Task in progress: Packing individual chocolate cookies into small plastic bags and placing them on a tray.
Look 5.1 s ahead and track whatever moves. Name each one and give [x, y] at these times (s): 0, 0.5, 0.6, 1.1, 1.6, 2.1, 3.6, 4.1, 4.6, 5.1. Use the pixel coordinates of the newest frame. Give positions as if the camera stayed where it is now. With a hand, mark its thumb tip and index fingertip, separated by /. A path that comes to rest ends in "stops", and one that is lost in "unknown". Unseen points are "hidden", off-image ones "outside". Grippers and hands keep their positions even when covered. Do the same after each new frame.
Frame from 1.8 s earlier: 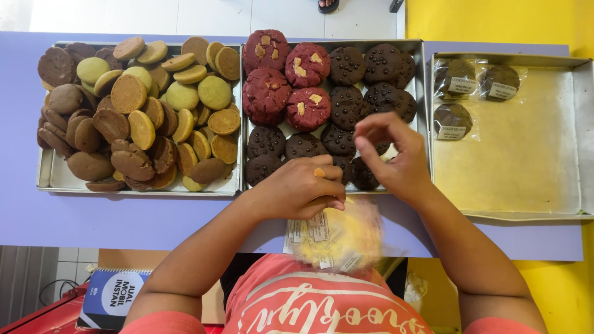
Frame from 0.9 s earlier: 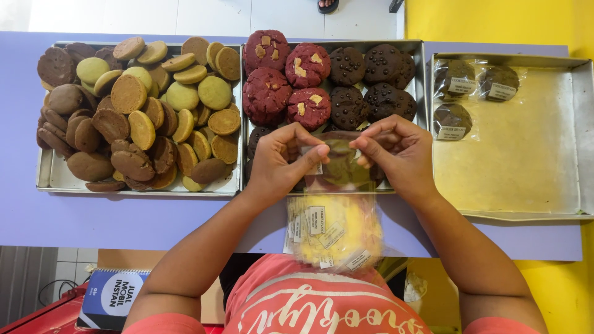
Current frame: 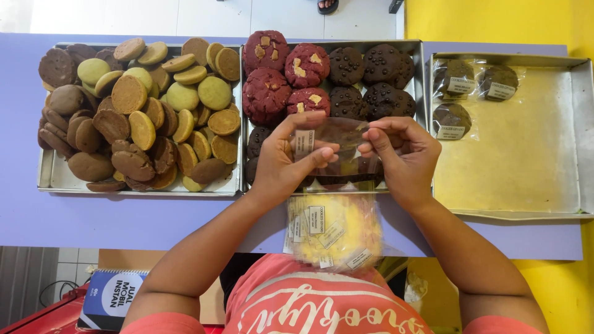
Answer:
small clear plastic bag with label: [334, 148] [337, 142] [339, 143] [339, 147] [348, 157] [351, 157] [358, 167] [357, 168] [358, 163] [345, 157]
left hand: [331, 148]/[323, 111] [322, 138]/[334, 121] [324, 142]/[337, 125] [320, 146]/[309, 110] [335, 168]/[340, 124] [339, 171]/[340, 119] [349, 181]/[353, 131] [351, 183]/[355, 131] [337, 162]/[335, 113] [328, 152]/[333, 157]
right hand: [371, 129]/[372, 126] [350, 148]/[361, 143] [351, 148]/[359, 132] [376, 151]/[351, 142] [360, 167]/[357, 149] [357, 155]/[339, 143] [339, 170]/[342, 164] [332, 177]/[338, 165] [338, 168]/[339, 159] [358, 152]/[355, 147]

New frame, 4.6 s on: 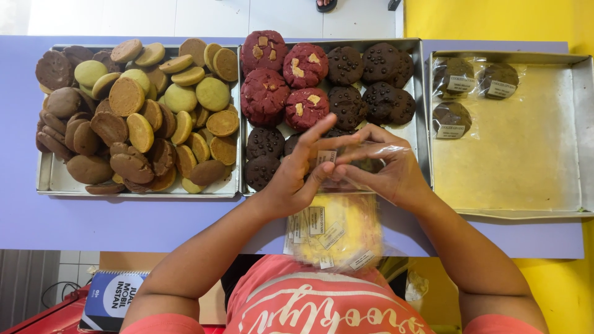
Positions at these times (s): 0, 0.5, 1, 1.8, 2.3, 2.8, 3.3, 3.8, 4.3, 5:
small clear plastic bag with label: [357, 164] [345, 158] [352, 145] [341, 151] [340, 153] [331, 152] stops
left hand: [336, 164]/[334, 114] [327, 154]/[332, 158] [313, 159]/[346, 149] [342, 166]/[349, 147] [345, 168]/[351, 148] [336, 160]/[343, 148] [331, 157]/[340, 144] stops
right hand: [337, 169]/[339, 159] [357, 153]/[354, 147] [357, 153]/[353, 138] [340, 171]/[333, 162] [339, 172]/[337, 169] [340, 161]/[340, 148] [355, 146]/[353, 131] [361, 144]/[350, 136] [349, 159]/[338, 153] [353, 154]/[336, 152]

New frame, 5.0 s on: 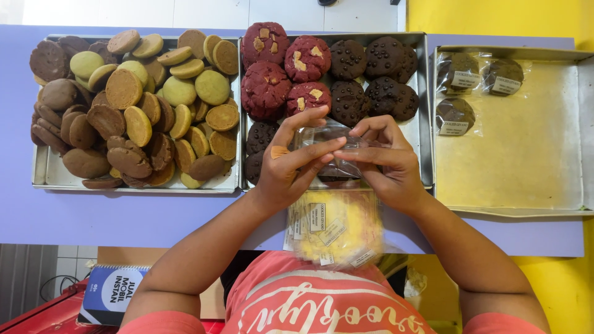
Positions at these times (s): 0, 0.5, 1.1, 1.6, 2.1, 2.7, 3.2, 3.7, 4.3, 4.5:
small clear plastic bag with label: [334, 148] [334, 148] [334, 144] [334, 145] [333, 145] [335, 149] [322, 136] [283, 109] [295, 117] [297, 117]
left hand: [333, 153]/[344, 140] [329, 149]/[341, 137] [328, 148]/[340, 140] [327, 146]/[339, 140] [326, 145]/[337, 138] [330, 148]/[339, 142] [300, 134]/[314, 128] [241, 122]/[257, 110] [261, 124]/[275, 116] [261, 126]/[275, 115]
right hand: [356, 150]/[338, 148] [356, 151]/[341, 147] [353, 151]/[343, 143] [362, 138]/[352, 140] [361, 138]/[349, 137] [350, 156]/[340, 154] [393, 132]/[395, 108] [341, 146]/[342, 138] [310, 158]/[304, 142] [313, 153]/[298, 136]

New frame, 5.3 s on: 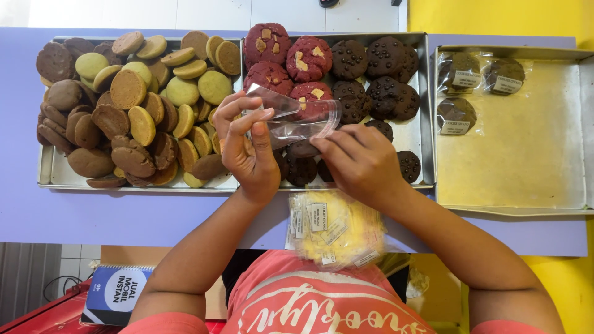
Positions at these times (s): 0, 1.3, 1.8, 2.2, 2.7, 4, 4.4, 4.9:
small clear plastic bag with label: [294, 114] [320, 118] [328, 125] [328, 131] stops
dark chocolate chip cookie: [342, 141] [366, 124] [362, 124] [353, 129] [340, 131] [336, 132] stops
left hand: [256, 125]/[272, 111] [311, 126]/[317, 112] [321, 134]/[329, 121] [323, 135]/[332, 122] [298, 137]/[317, 109] [299, 123]/[302, 85] [296, 129]/[292, 92] [295, 131]/[290, 91]
right hand: [320, 146]/[315, 139] [375, 129]/[383, 114] [369, 126]/[371, 112] [363, 130]/[365, 115] [358, 139]/[357, 116] [352, 136]/[354, 115] stops

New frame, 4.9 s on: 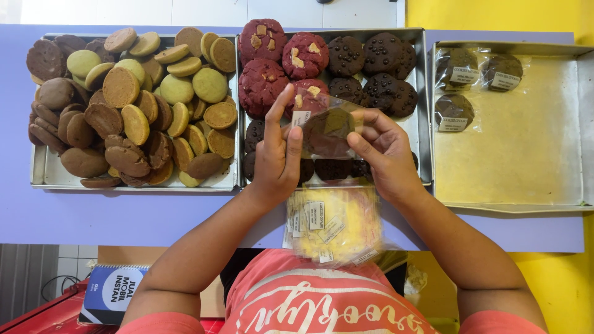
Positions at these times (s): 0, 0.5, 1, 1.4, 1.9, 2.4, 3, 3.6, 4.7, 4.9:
small clear plastic bag with label: [327, 131] [327, 127] [330, 132] [330, 135] [332, 135] [338, 138] [346, 181] [338, 150] [339, 137] [337, 136]
dark chocolate chip cookie: [329, 133] [324, 128] [320, 132] [318, 135] [322, 135] [322, 138] [329, 174] [338, 151] [337, 142] [334, 142]
left hand: [290, 130]/[285, 89] [288, 120]/[303, 100] [317, 130]/[319, 116] [315, 129]/[317, 113] [318, 130]/[329, 118] [319, 126]/[329, 118] [332, 163]/[343, 148] [310, 137]/[341, 128] [325, 138]/[323, 121] [320, 130]/[321, 126]
right hand: [349, 135]/[349, 115] [344, 139]/[346, 113] [341, 139]/[345, 121] [341, 142]/[346, 122] [346, 137]/[350, 117] [442, 124]/[425, 89] [345, 186]/[341, 173] [367, 144]/[367, 138] [359, 128]/[362, 121] [355, 130]/[358, 123]

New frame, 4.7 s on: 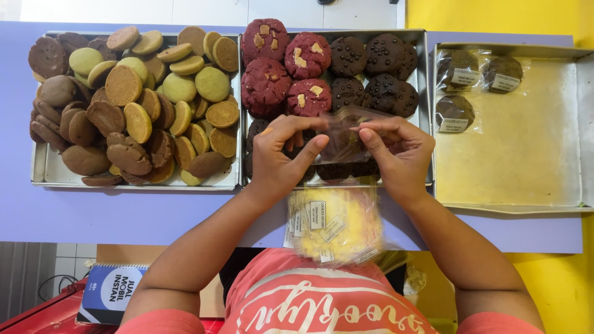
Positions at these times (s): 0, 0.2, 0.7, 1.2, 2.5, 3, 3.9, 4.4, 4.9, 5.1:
small clear plastic bag with label: [342, 136] [340, 136] [343, 136] [344, 126] [342, 151] [345, 152] [341, 149] [343, 156] [351, 155] [351, 153]
dark chocolate chip cookie: [340, 142] [337, 141] [339, 142] [340, 135] [342, 151] [346, 150] [341, 148] [343, 155] [350, 155] [350, 153]
left hand: [329, 137]/[327, 120] [324, 129]/[325, 125] [316, 126]/[320, 117] [319, 132]/[320, 114] [318, 137]/[319, 141] [354, 168]/[352, 150] [341, 161]/[333, 151] [337, 152]/[340, 133] [329, 144]/[328, 128] [319, 137]/[331, 129]
right hand: [362, 128]/[364, 121] [358, 130]/[361, 123] [369, 128]/[359, 138] [359, 134]/[363, 122] [367, 128]/[372, 135] [376, 126]/[382, 132] [350, 144]/[350, 139] [342, 152]/[345, 151] [351, 147]/[352, 149] [361, 140]/[360, 144]

